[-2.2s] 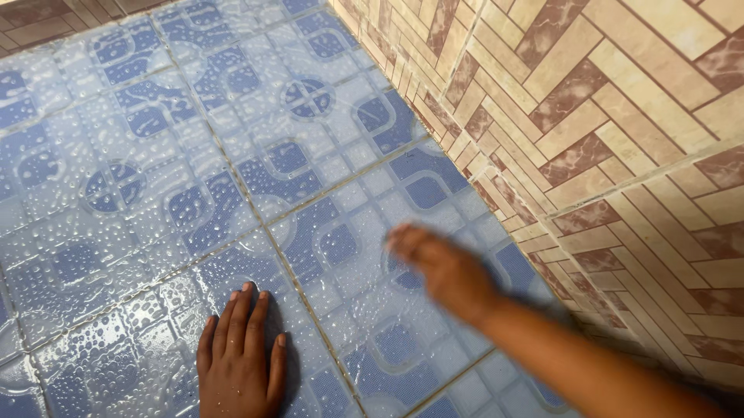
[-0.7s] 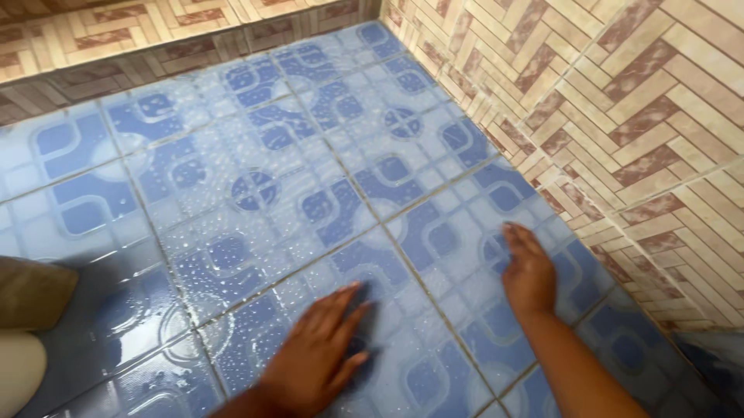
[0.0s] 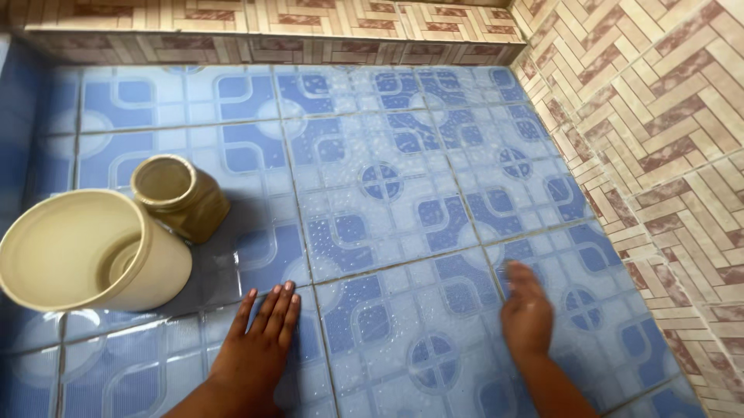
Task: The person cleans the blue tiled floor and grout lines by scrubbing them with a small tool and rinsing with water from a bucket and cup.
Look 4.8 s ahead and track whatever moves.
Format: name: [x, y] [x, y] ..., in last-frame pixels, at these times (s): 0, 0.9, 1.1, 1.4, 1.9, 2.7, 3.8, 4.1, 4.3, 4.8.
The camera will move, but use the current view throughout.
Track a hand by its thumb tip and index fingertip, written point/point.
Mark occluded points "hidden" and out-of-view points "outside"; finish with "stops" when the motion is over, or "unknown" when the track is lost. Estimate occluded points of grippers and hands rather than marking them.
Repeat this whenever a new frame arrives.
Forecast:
cream plastic tub: [95, 252] [95, 252] [95, 252] [95, 252] [78, 297] outside stops
olive-brown square jar: [181, 199] [181, 199] [181, 199] [181, 199] [181, 199] [181, 199] [54, 342] outside outside outside
small steel wool scrubber: [507, 269] [516, 280] [380, 319] [313, 337] [388, 308] [283, 357] [239, 385] [218, 397] [218, 397] [214, 379]
left hand: [280, 406]/[290, 298] outside/[298, 309] [311, 412]/[297, 315] [228, 393]/[209, 317] [79, 342]/[30, 351] [177, 287]/[47, 228] [105, 353]/[27, 331] outside outside outside
right hand: [511, 293]/[504, 270] [515, 292]/[509, 273] [401, 351]/[385, 321] [348, 356]/[322, 338] [405, 317]/[390, 300] [318, 360]/[289, 347] [165, 356]/[148, 292] outside/[7, 366] outside [235, 359]/[230, 315]

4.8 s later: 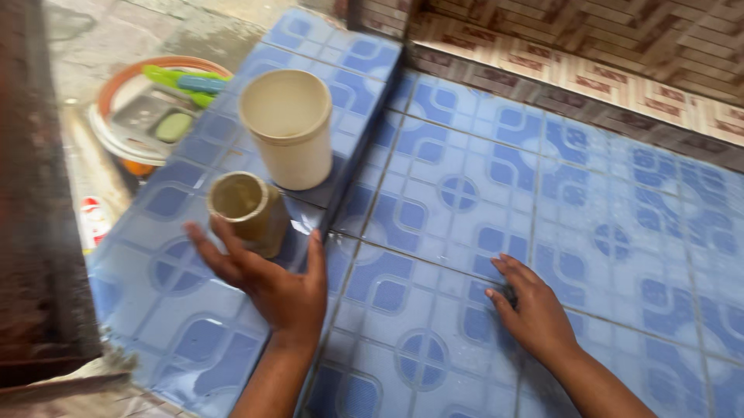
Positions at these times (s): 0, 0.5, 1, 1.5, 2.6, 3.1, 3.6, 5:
small steel wool scrubber: [507, 295] [429, 322] [472, 239] [508, 202] hidden hidden [388, 179] [521, 210]
left hand: [322, 238]/[235, 219] [395, 276]/[391, 246] [386, 264]/[381, 233] [375, 262]/[367, 232] [354, 243]/[345, 210] [356, 249]/[345, 204] [355, 237]/[348, 200] [366, 238]/[363, 198]
right hand: [491, 294]/[497, 262] [428, 334]/[422, 319] [475, 276]/[463, 250] [505, 223]/[500, 208] [383, 284]/[365, 272] [367, 302]/[358, 297] [392, 198]/[385, 193] [529, 237]/[515, 217]

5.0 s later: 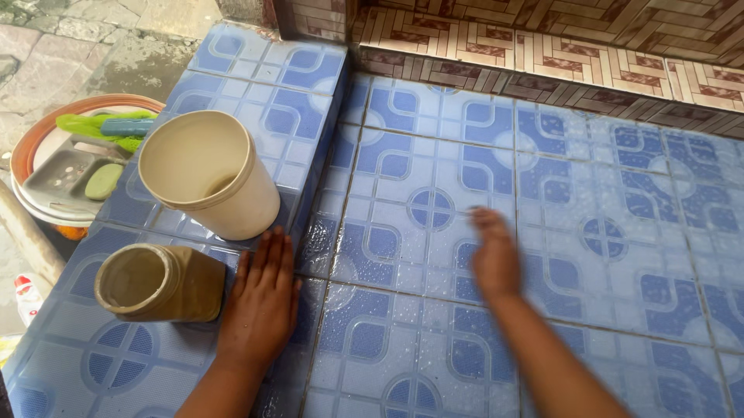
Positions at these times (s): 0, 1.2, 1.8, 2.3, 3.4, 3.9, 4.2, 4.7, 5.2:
small steel wool scrubber: [473, 216] [329, 250] [502, 178] [433, 173] [410, 138] [452, 117] [352, 166] [368, 95] [372, 50]
left hand: [300, 278]/[288, 233] [319, 285]/[316, 239] [343, 257]/[325, 219] [342, 259]/[326, 213] [359, 245]/[347, 202] [372, 248]/[359, 205] [369, 246]/[356, 203] [360, 253]/[347, 211] [365, 272]/[342, 231]
right hand: [490, 240]/[472, 220] [352, 265]/[336, 251] [504, 191]/[491, 179] [438, 186]/[424, 175] [417, 156]/[412, 152] [450, 128]/[440, 122] [378, 170]/[361, 163] [375, 108]/[368, 103] [381, 66]/[368, 61]

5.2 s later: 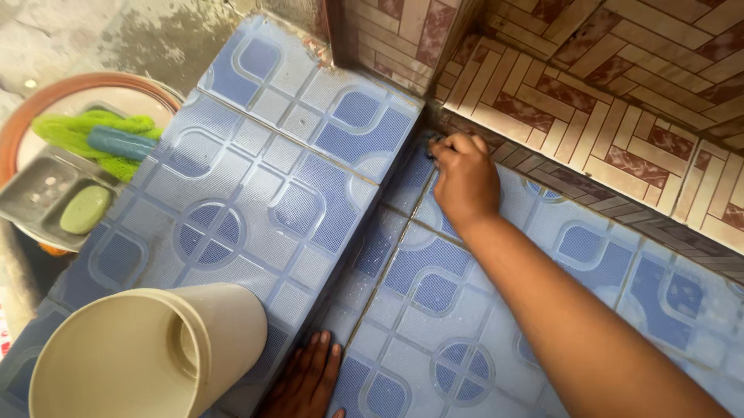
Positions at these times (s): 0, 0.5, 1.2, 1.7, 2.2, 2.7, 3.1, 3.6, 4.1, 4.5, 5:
small steel wool scrubber: [434, 145] [372, 301] [465, 187] [628, 271] [519, 292] [519, 314] [519, 345] [637, 308] [665, 272] [442, 194] [614, 230]
left hand: [344, 402]/[333, 347] [331, 403]/[323, 341] [441, 353]/[427, 304] [442, 352]/[427, 300] [461, 296]/[451, 251] [465, 296]/[455, 250] [465, 298]/[454, 253] [467, 298]/[454, 257] [465, 294]/[455, 254] [466, 296]/[453, 256] [462, 293]/[450, 249]
right hand: [439, 170]/[424, 158] [391, 318]/[373, 298] [477, 212]/[462, 186] [640, 293]/[625, 269] [552, 319]/[529, 290] [548, 328]/[534, 310] [537, 371]/[524, 351] [632, 336]/[621, 318] [654, 300]/[642, 269] [449, 212]/[441, 196] [609, 251]/[596, 220]

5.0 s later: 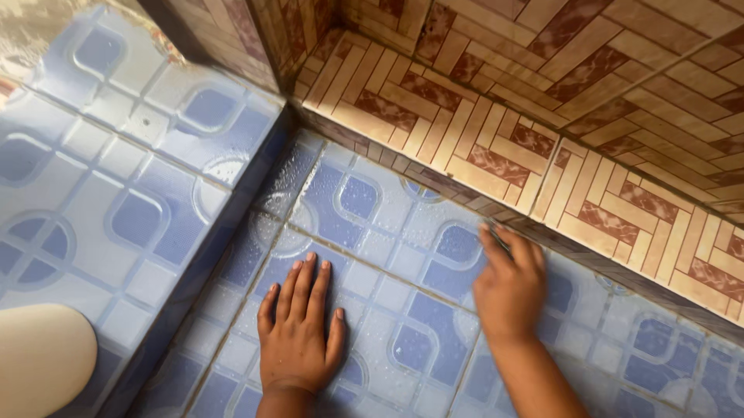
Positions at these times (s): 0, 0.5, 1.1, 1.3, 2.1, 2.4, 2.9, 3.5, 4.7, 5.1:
small steel wool scrubber: [492, 231] [322, 169] [313, 152] [461, 223] [440, 228] [602, 308] [333, 268] [272, 292] outside outside
left hand: [337, 310]/[322, 261] [338, 308]/[325, 258] [333, 311]/[320, 261] [328, 313]/[317, 262] [333, 322]/[321, 270] [329, 320]/[312, 273] outside/[265, 378] outside/[254, 386] outside/[301, 381] outside
right hand: [489, 253]/[473, 220] [339, 179]/[321, 169] [322, 170]/[319, 163] [475, 259]/[454, 223] [456, 257]/[435, 230] [588, 332]/[587, 297] [368, 279]/[353, 260] [309, 309]/[288, 293] outside outside

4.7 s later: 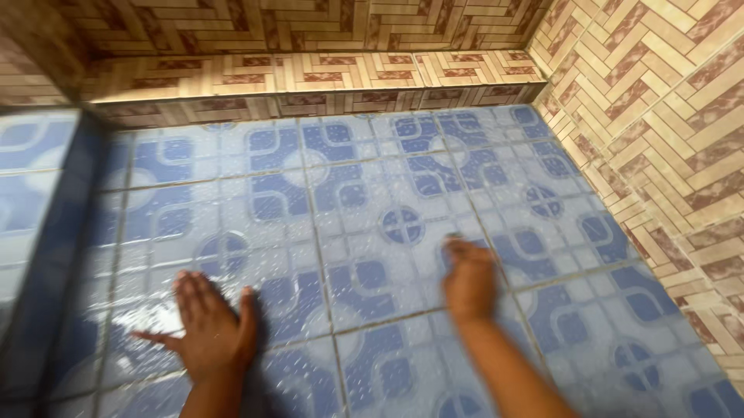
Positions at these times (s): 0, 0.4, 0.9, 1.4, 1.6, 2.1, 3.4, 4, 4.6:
small steel wool scrubber: [452, 244] [378, 299] [187, 383] [357, 314] [238, 360] [405, 322] [601, 281] [669, 316] [722, 382]
left hand: [244, 291]/[193, 272] outside/[140, 403] outside outside outside/[143, 417] outside/[186, 386] outside/[442, 370] outside/[445, 370] [556, 385]/[535, 331]
right hand: [461, 268]/[448, 246] [390, 317]/[375, 300] [202, 401]/[198, 380] [355, 330]/[342, 314] [255, 383]/[241, 371] [418, 348]/[400, 325] [618, 305]/[591, 283] [690, 343]/[669, 319] outside/[722, 382]

